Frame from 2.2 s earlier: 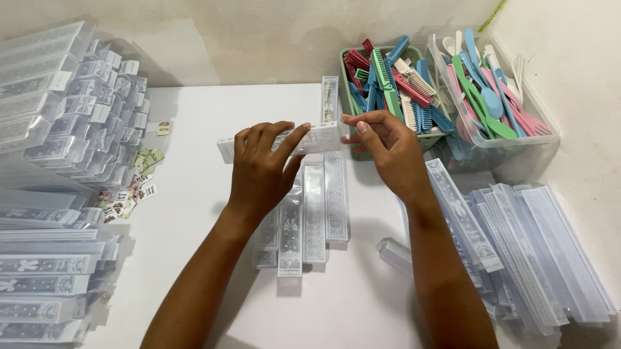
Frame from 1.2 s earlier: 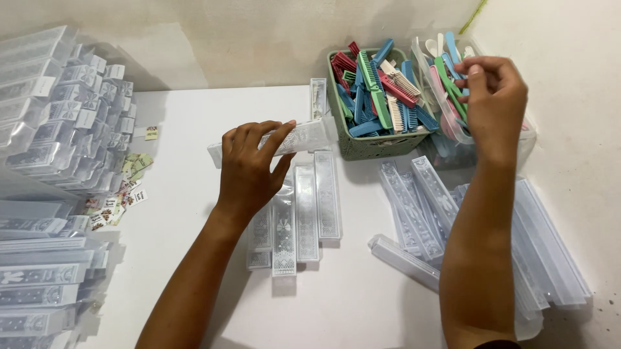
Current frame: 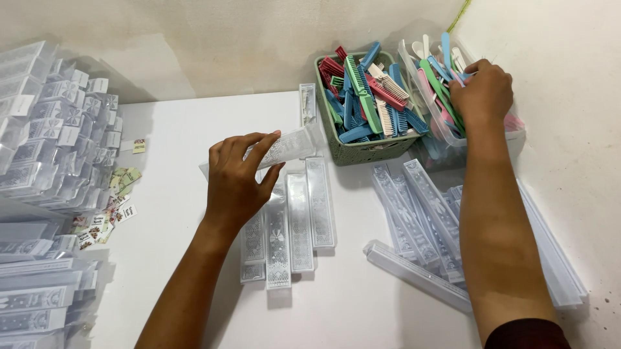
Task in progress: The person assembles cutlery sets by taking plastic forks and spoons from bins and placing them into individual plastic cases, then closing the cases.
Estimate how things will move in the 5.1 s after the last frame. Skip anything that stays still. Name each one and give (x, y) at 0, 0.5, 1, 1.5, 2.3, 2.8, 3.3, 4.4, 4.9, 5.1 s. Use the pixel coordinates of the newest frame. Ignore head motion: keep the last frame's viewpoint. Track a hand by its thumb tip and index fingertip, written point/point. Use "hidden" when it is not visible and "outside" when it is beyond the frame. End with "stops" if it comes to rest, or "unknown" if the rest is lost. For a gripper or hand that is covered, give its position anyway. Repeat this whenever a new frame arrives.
clear patterned plastic cutlery case: (260, 155) (261, 156) (262, 159) (263, 160) (259, 153) (256, 152) (264, 155) (276, 164) stops
green plastic spoon: (443, 99) (443, 99) (445, 99) (473, 49) (342, 154) (346, 148) (326, 153) (266, 165) stops
left hand: (281, 167)/(277, 134) (282, 168)/(278, 135) (283, 169)/(281, 137) (283, 169)/(280, 137) (279, 165)/(275, 134) (277, 165)/(276, 133) (287, 172)/(291, 141) (301, 182)/(305, 153) (298, 182)/(305, 157) (298, 181)/(301, 151)
right hand: (453, 86)/(467, 75) (460, 81)/(460, 76) (440, 91)/(450, 86) (480, 32)/(492, 33) (350, 156)/(344, 140) (366, 150)/(361, 143) (352, 164)/(340, 143) (333, 163)/(343, 145) (324, 169)/(323, 157) (328, 164)/(319, 153)

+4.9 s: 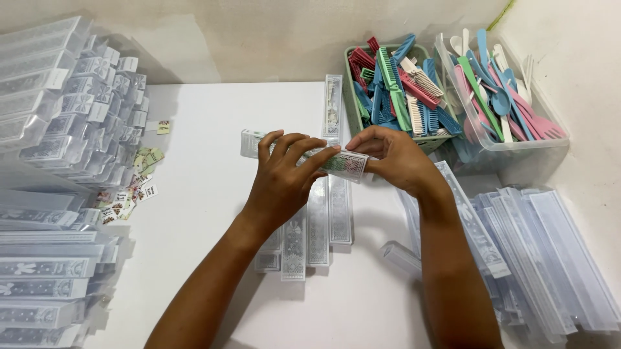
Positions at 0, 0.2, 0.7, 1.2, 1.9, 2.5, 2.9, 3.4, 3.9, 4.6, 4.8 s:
clear patterned plastic cutlery case: (304, 155) (302, 154) (307, 154) (303, 161) (294, 158) (293, 159) (293, 158) (294, 158) (295, 159) (295, 157) (291, 156)
green plastic spoon: (310, 156) (307, 154) (308, 154) (302, 160) (292, 159) stops
green plastic fork: (480, 96) (480, 96) (480, 96) (480, 96) (475, 92) (477, 93) (481, 98) (481, 89) (487, 94) (428, 120) (420, 149)
left hand: (325, 174)/(335, 148) (325, 173)/(333, 143) (326, 171)/(325, 139) (330, 177)/(328, 137) (323, 173)/(320, 137) (321, 173)/(320, 138) (320, 171)/(319, 136) (321, 172)/(320, 137) (322, 174)/(322, 140) (321, 171)/(320, 136) (319, 170)/(319, 134)
right hand: (351, 162)/(351, 150) (356, 158)/(347, 146) (358, 160)/(338, 142) (356, 144)/(343, 128) (475, 106)/(481, 100) (486, 84)/(492, 79) (492, 100)/(508, 102) (470, 90)/(483, 92) (478, 86)/(489, 77) (430, 114)/(427, 113) (418, 144)/(417, 141)

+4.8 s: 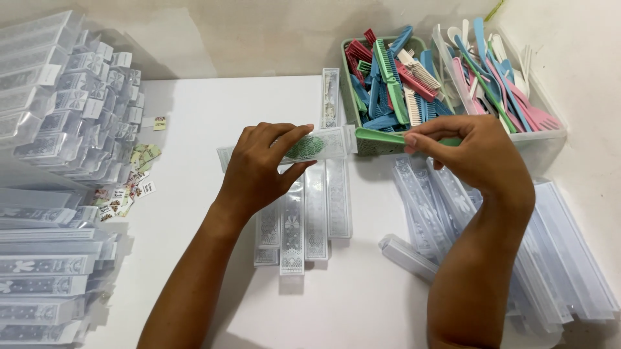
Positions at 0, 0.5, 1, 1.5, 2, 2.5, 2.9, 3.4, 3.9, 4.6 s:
clear patterned plastic cutlery case: (282, 149) (285, 149) (284, 149) (280, 148) (286, 151) (294, 157) (297, 159) (290, 156) (283, 145) (277, 144)
green plastic fork: (412, 141) (376, 150) (328, 150) (317, 146) (311, 150) (298, 157) (295, 159) (283, 155) (279, 146) (276, 146)
left hand: (312, 164)/(310, 127) (311, 166)/(316, 130) (312, 166)/(315, 129) (306, 161)/(314, 128) (313, 167)/(321, 134) (321, 175)/(331, 144) (325, 177)/(334, 144) (318, 170)/(323, 139) (310, 159)/(313, 127) (306, 158)/(305, 126)
right hand: (411, 136)/(410, 133) (388, 150)/(388, 143) (372, 145)/(365, 133) (365, 143)/(377, 123) (368, 150)/(370, 143) (352, 162)/(352, 146) (348, 162)/(340, 148) (339, 156)/(334, 143) (350, 139)/(332, 129) (480, 96)/(492, 88)

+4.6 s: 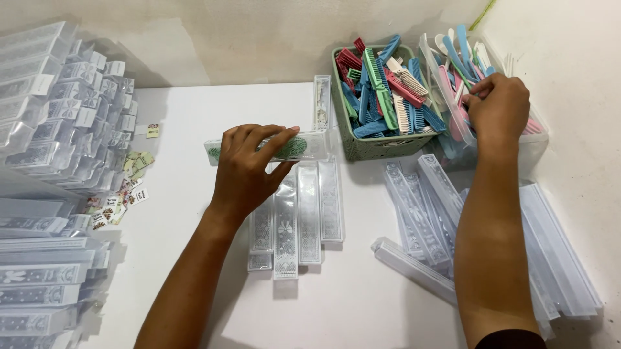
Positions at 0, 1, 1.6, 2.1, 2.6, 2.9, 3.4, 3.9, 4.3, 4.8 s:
green plastic chopstick: (470, 91) (386, 137) (338, 135) (307, 135) (269, 146) (261, 151) (261, 144) (268, 145) stops
right hand: (465, 102)/(476, 94) (406, 137)/(407, 126) (350, 141)/(341, 112) (360, 127)/(371, 116) (335, 133)/(330, 133) (344, 118)/(321, 132) (477, 82)/(471, 79) (488, 70)/(481, 65) (476, 71)/(483, 70) (485, 68)/(488, 68)

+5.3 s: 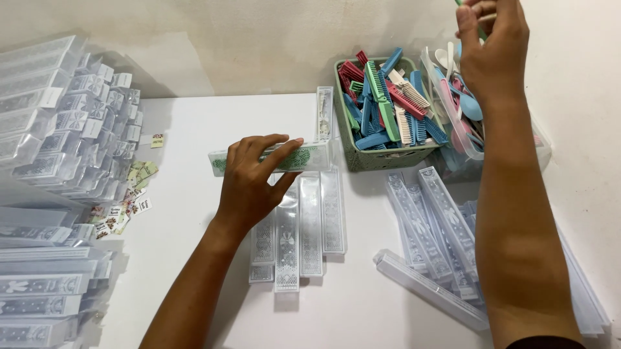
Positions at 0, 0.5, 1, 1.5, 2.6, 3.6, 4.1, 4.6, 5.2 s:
green plastic chopstick: (474, 21) (382, 151) (383, 154) (346, 150) (299, 149) (272, 157) (268, 155) stops
right hand: (467, 14)/(471, 11) (367, 152)/(360, 141) (381, 159)/(377, 146) (364, 162)/(355, 143) (340, 142)/(348, 135) (347, 134)/(327, 134) (347, 137)/(331, 139) (339, 154)/(335, 147) (330, 158)/(330, 144)

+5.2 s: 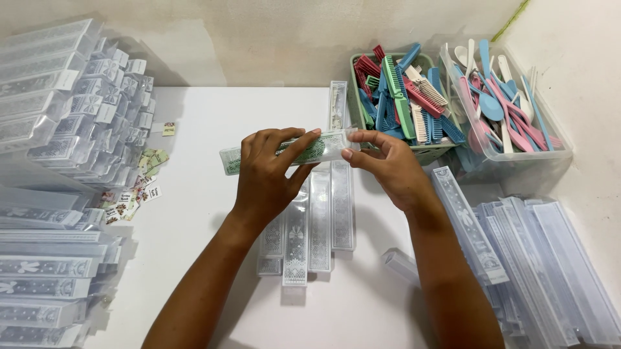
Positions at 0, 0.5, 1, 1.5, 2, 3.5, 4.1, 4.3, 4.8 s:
clear patterned plastic cutlery case: (284, 152) (286, 153) (288, 156) (286, 154) (284, 154) (284, 153) (284, 149) (283, 147) (298, 142)
green plastic spoon: (277, 155) (279, 155) (282, 158) (279, 156) (277, 157) (276, 155) (275, 152) (275, 149) (292, 141)
green plastic fork: (279, 155) (282, 155) (285, 158) (282, 156) (280, 156) (279, 155) (278, 152) (278, 148) (294, 142)
green plastic chopstick: (282, 149) (285, 150) (286, 153) (284, 151) (282, 151) (281, 150) (282, 146) (281, 144) (296, 139)
green plastic chopstick: (284, 148) (286, 149) (288, 151) (286, 149) (284, 150) (283, 149) (284, 145) (283, 143) (298, 138)
right hand: (348, 155)/(348, 141) (356, 159)/(349, 134) (356, 151)/(347, 132) (349, 154)/(359, 111) (354, 144)/(351, 130) (348, 143)/(352, 130) (362, 135)/(351, 132) (352, 140)/(361, 116) (356, 145)/(335, 140)

